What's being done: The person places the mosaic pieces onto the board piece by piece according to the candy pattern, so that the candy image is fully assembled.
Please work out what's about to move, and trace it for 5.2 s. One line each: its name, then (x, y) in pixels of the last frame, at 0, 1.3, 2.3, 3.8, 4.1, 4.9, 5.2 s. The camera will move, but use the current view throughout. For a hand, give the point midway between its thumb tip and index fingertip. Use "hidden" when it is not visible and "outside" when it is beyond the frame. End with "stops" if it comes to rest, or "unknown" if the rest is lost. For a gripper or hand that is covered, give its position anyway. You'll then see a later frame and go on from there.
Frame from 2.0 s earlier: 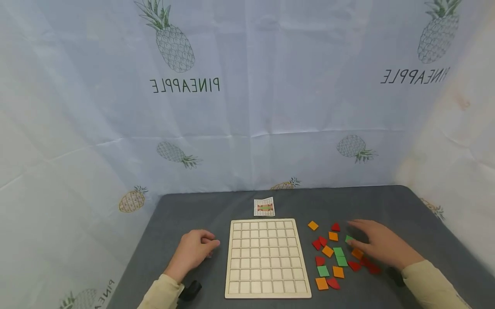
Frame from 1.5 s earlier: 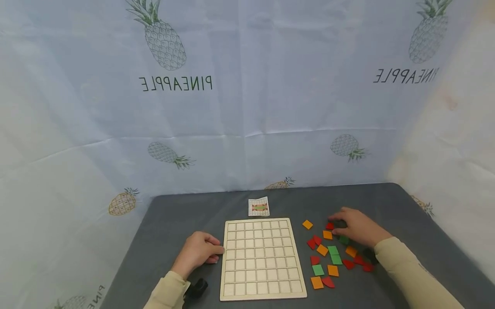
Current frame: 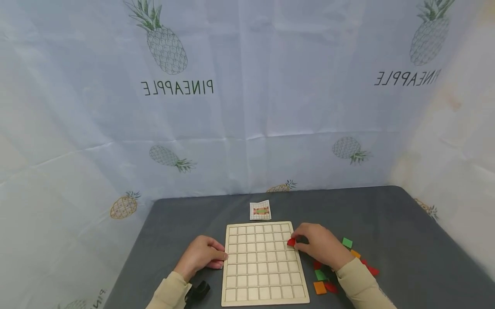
orange square tile: (356, 254) (356, 254) (356, 254) (353, 253) (350, 251) (295, 246) (292, 252)
right hand: (294, 247) (292, 249) (290, 249) (354, 261) (350, 260) (297, 253) (293, 259)

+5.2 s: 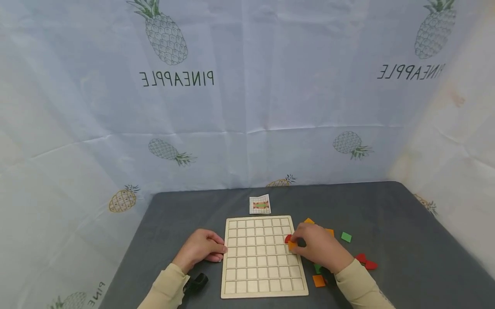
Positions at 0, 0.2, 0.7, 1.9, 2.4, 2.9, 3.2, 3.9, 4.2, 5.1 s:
red quarter-circle tile: (330, 280) (330, 280) (330, 280) (330, 280) (330, 280) (330, 280) (330, 280) (329, 279) (329, 279) (323, 268)
right hand: (292, 253) (292, 255) (290, 255) (291, 242) (297, 241) (331, 255) (341, 263) (334, 286) (329, 289) (324, 278)

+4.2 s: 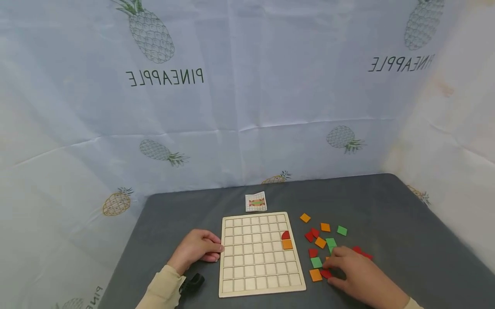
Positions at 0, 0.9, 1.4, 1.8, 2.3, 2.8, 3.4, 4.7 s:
red quarter-circle tile: (326, 274) (320, 264) (291, 252) stops
right hand: (327, 284) (321, 273) (292, 261) (291, 261) (291, 260) (291, 261) (309, 241) (340, 224)

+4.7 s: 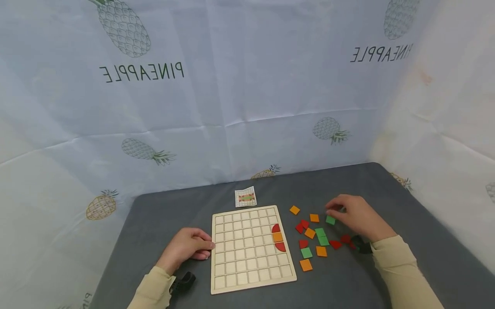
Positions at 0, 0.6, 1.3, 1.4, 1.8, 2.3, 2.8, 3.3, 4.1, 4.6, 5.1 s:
red quarter-circle tile: (336, 245) (336, 245) (336, 245) (336, 245) (334, 243) (314, 229) (268, 226) (265, 228) stops
right hand: (330, 215) (346, 237) (353, 250) (348, 249) (334, 251) (315, 235) (269, 234) (266, 236) (267, 235) (302, 226) (333, 228)

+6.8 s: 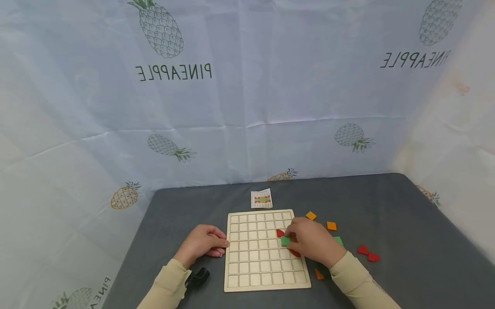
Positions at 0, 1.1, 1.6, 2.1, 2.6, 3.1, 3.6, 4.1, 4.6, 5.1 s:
red quarter-circle tile: (319, 251) (319, 251) (319, 251) (319, 251) (314, 249) (309, 247) (287, 249) (284, 252) stops
right hand: (287, 247) (286, 246) (312, 246) (325, 256) (315, 255) (309, 253) (284, 256) stops

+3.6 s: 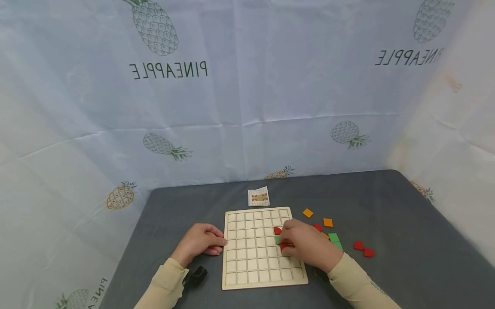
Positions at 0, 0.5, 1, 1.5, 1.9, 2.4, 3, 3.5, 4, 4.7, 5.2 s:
green square tile: (337, 245) (337, 245) (337, 245) (337, 245) (337, 245) (337, 245) (337, 245) (338, 248) (339, 247) (302, 233) (271, 240)
right hand: (282, 254) (279, 256) (281, 254) (280, 254) (280, 246) (310, 243) (341, 254) (341, 257) (341, 256) (304, 239) (272, 246)

